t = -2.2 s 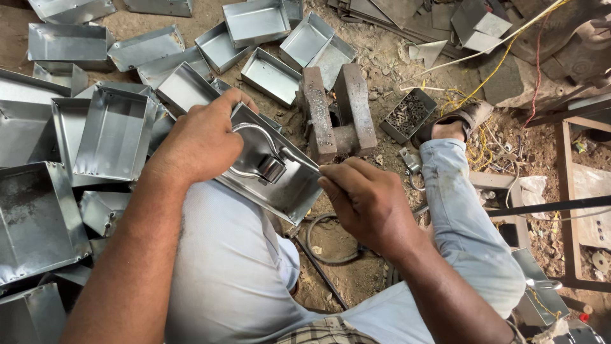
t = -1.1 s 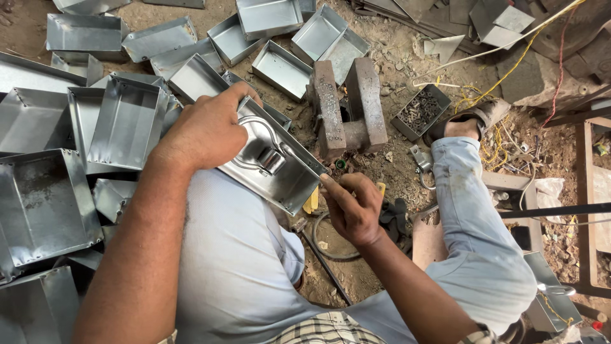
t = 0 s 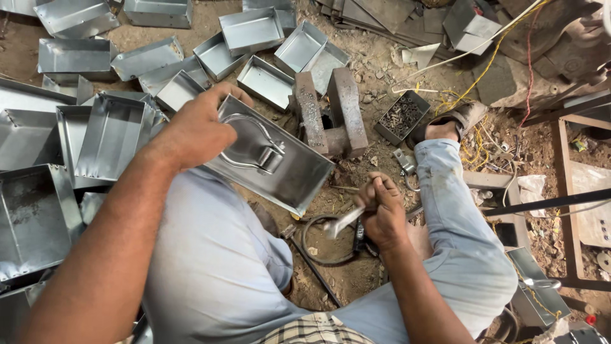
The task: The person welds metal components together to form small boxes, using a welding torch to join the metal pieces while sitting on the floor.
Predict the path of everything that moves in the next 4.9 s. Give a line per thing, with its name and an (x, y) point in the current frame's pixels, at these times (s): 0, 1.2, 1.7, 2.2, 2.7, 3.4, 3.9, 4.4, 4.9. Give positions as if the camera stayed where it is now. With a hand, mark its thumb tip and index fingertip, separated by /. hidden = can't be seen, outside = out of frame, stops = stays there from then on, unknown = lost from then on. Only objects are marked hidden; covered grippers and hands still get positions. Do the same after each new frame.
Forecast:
sheet-metal box with ring handle: (267, 158) (327, 162) (332, 165) (331, 168) (328, 171) (340, 166) (345, 186) (339, 159) (312, 130)
small steel wrench: (347, 219) (346, 233) (351, 233) (350, 232) (349, 233) (361, 233) (380, 238) (394, 213) (384, 199)
left hand: (222, 138)/(248, 105) (303, 140)/(309, 120) (308, 146)/(313, 127) (308, 152)/(308, 134) (293, 152)/(299, 141) (301, 201)/(312, 174) (306, 239)/(303, 204) (328, 159)/(303, 160) (267, 85)/(285, 122)
right hand: (380, 175)/(371, 173) (350, 193)/(345, 186) (353, 201)/(348, 188) (353, 202)/(349, 190) (359, 200)/(347, 190) (388, 187)/(371, 192) (394, 180)/(386, 195) (434, 161)/(408, 173) (403, 165)/(403, 170)

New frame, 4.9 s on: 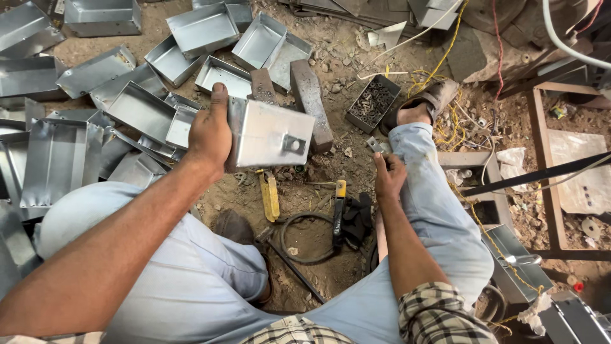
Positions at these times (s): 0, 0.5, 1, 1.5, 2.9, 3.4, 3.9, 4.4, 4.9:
sheet-metal box with ring handle: (270, 134) (261, 116) (263, 116) (262, 114) (266, 116) stops
yellow and black welding electrode holder: (339, 212) (332, 207) (335, 209) (350, 190) (241, 158) (246, 159) (245, 153) (241, 152) (240, 144)
left hand: (214, 92)/(241, 128) (210, 88)/(229, 98) (219, 91)/(242, 109) (217, 89)/(237, 109) (225, 92)/(247, 123) (236, 103)/(232, 94) (225, 92)/(249, 125) (242, 100)/(240, 114) (228, 91)/(245, 128)
right hand: (376, 155)/(376, 160) (330, 200)/(344, 208) (335, 214)/(336, 217) (366, 204)/(362, 200) (304, 194)/(326, 151) (300, 197)/(327, 151) (304, 194)/(330, 152) (298, 196)/(320, 151) (306, 192)/(334, 155)

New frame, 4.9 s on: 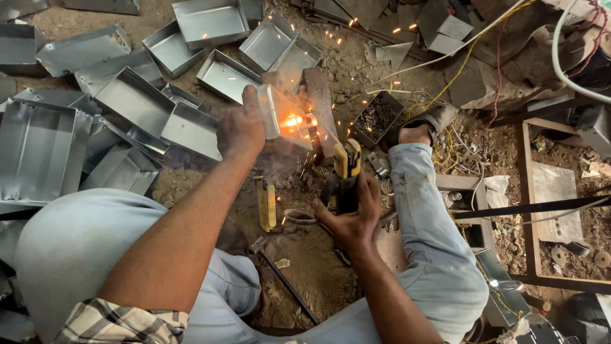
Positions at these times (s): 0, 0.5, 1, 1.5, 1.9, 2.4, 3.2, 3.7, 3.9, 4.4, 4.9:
sheet-metal box with ring handle: (284, 118) (282, 118) (282, 118) (281, 117) (280, 118) (280, 118) (275, 116) (257, 135) stops
yellow and black welding electrode holder: (347, 176) (336, 178) (334, 177) (335, 177) (353, 175) (352, 176) (356, 171) (331, 171) (317, 168) (303, 169) (301, 169)
left hand: (249, 87)/(257, 127) (246, 87)/(259, 118) (247, 86)/(258, 120) (245, 87)/(255, 126) (245, 84)/(252, 113) (245, 86)/(259, 123) (233, 90)/(249, 120) (208, 127)/(228, 144) (221, 136)/(240, 155) (222, 144)/(240, 158) (219, 146)/(237, 155)
right hand: (318, 203)/(352, 170) (311, 208)/(345, 170) (309, 206)/(338, 173) (311, 206)/(342, 172) (324, 200)/(356, 178) (325, 201)/(357, 175) (331, 198)/(358, 170) (308, 202)/(332, 175) (293, 197)/(323, 166) (280, 196)/(299, 171) (281, 198)/(304, 170)

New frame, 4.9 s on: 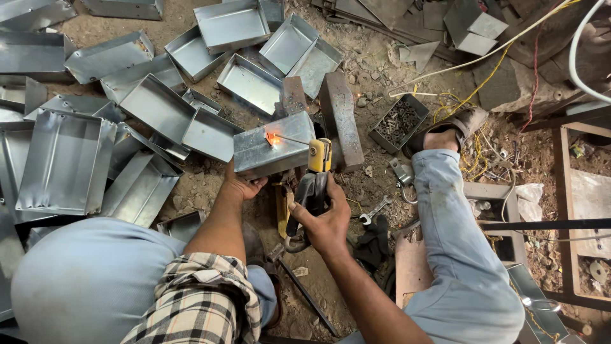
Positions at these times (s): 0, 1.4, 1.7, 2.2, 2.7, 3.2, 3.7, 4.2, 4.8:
sheet-metal box with ring handle: (274, 145) (275, 145) (274, 144) (276, 145) (275, 144) (278, 145) (293, 130) (313, 123) (318, 126)
yellow and black welding electrode holder: (314, 177) (321, 178) (314, 177) (313, 177) (338, 179) (365, 181) (393, 190) (390, 194) (383, 191)
left hand: (236, 151)/(253, 160) (238, 152)/(252, 159) (240, 151)/(254, 157) (239, 155)/(255, 158) (263, 174)/(262, 149) (240, 150)/(255, 157) (240, 113)/(261, 120) (268, 103)/(277, 117) (301, 157)/(277, 100)
right hand: (293, 205)/(318, 177) (299, 201)/(318, 174) (294, 205)/(315, 175) (294, 205)/(308, 173) (296, 204)/(313, 177) (341, 209)/(360, 180) (375, 209)/(390, 185) (365, 214)/(388, 190) (357, 212)/(391, 185)

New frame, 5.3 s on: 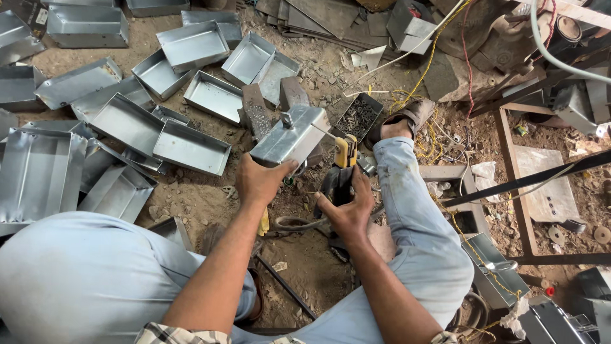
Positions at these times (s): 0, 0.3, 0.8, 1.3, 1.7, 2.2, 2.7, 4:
sheet-metal box with ring handle: (290, 138) (288, 143) (284, 148) stops
yellow and black welding electrode holder: (342, 172) (339, 171) (334, 171) (337, 171) (331, 169) (330, 170) (326, 172) (361, 190)
left hand: (294, 163)/(259, 157) (292, 166)/(266, 165) (290, 168)/(259, 167) (292, 171)/(261, 175) (293, 171)/(264, 174) (293, 173)/(263, 175) (295, 172)/(262, 177) (293, 172)/(264, 173)
right hand: (318, 195)/(352, 166) (315, 197)/(347, 164) (312, 199)/(339, 169) (310, 197)/(342, 166) (309, 199)/(340, 166) (308, 201)/(340, 165) (306, 203)/(327, 174) (366, 183)/(356, 179)

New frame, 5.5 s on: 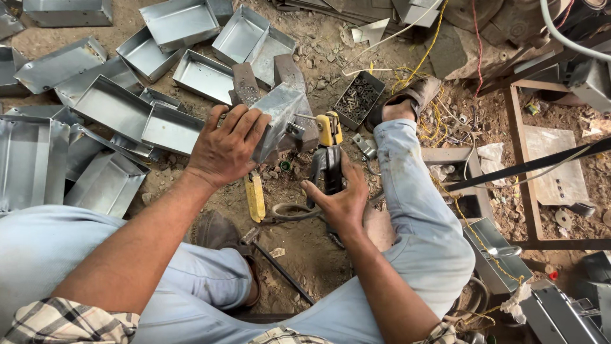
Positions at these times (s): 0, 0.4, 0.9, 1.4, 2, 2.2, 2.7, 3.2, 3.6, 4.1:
sheet-metal box with ring handle: (272, 119) (272, 118) (270, 118) (270, 118) (268, 121) (266, 120) (269, 119) (271, 120) (269, 108) (277, 93)
yellow and black welding electrode holder: (330, 151) (328, 152) (329, 152) (328, 154) (325, 156) (347, 152) (365, 155) (364, 167) (363, 166) (370, 158)
left hand: (272, 151)/(263, 112) (265, 152)/(262, 113) (262, 150)/(262, 110) (255, 148)/(266, 113) (263, 151)/(260, 119) (270, 152)/(261, 118) (253, 158)/(262, 113) (255, 158)/(266, 114) (249, 147)/(249, 92) (262, 125)/(234, 78)
right hand: (303, 185)/(342, 153) (304, 189)/(341, 152) (305, 189)/(340, 153) (304, 190)/(340, 153) (302, 191)/(330, 160) (316, 182)/(349, 158) (349, 168)/(361, 173) (364, 166)/(362, 174) (365, 165)/(363, 173) (369, 165)/(365, 173)

